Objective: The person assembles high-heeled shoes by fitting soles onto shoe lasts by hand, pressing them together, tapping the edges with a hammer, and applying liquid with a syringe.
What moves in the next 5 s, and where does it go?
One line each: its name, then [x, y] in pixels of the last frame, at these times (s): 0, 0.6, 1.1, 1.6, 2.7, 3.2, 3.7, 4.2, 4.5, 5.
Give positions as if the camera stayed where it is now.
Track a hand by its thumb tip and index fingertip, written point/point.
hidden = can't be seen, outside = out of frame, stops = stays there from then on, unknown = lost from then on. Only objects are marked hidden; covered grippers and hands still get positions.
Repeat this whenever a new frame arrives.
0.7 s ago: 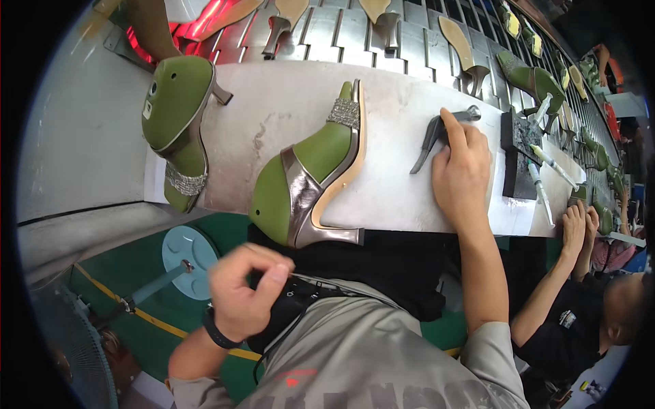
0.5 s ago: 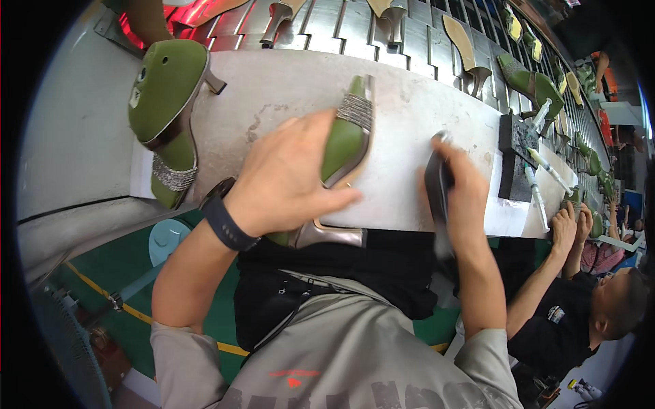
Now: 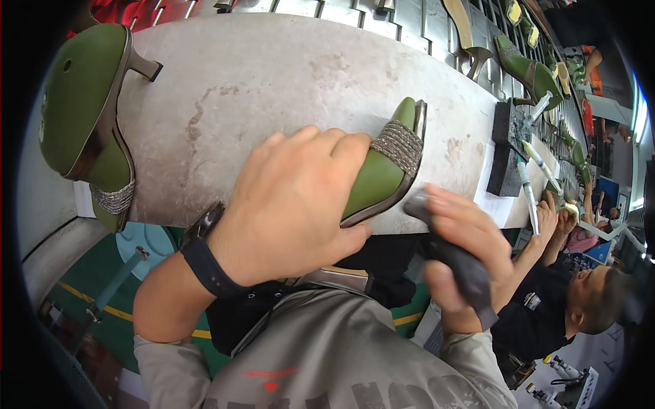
green high-heeled shoe on last with glitter strap: [338, 192] [341, 190] [344, 182] [346, 186] [343, 187] [336, 184] [380, 179] [362, 208] [349, 231] [164, 207]
dark metal cobbler's hammer: [455, 261] [391, 289] [463, 248] [475, 236] [490, 146] [475, 96] [508, 182] [534, 379] [552, 362] [472, 253]
left hand: [351, 215]/[361, 144] [349, 217]/[366, 134] [386, 201]/[387, 119] [386, 202]/[385, 120] [380, 213]/[383, 125] [374, 212]/[373, 123] [442, 221]/[521, 71] [473, 242]/[549, 170] [439, 271]/[531, 250] unknown
right hand: [421, 258]/[439, 216] [359, 270]/[379, 239] [430, 240]/[445, 200] [433, 235]/[440, 194] [462, 146]/[449, 118] [456, 83]/[431, 83] [504, 166]/[490, 130] outside/[534, 355] outside/[539, 320] [380, 242]/[367, 198]

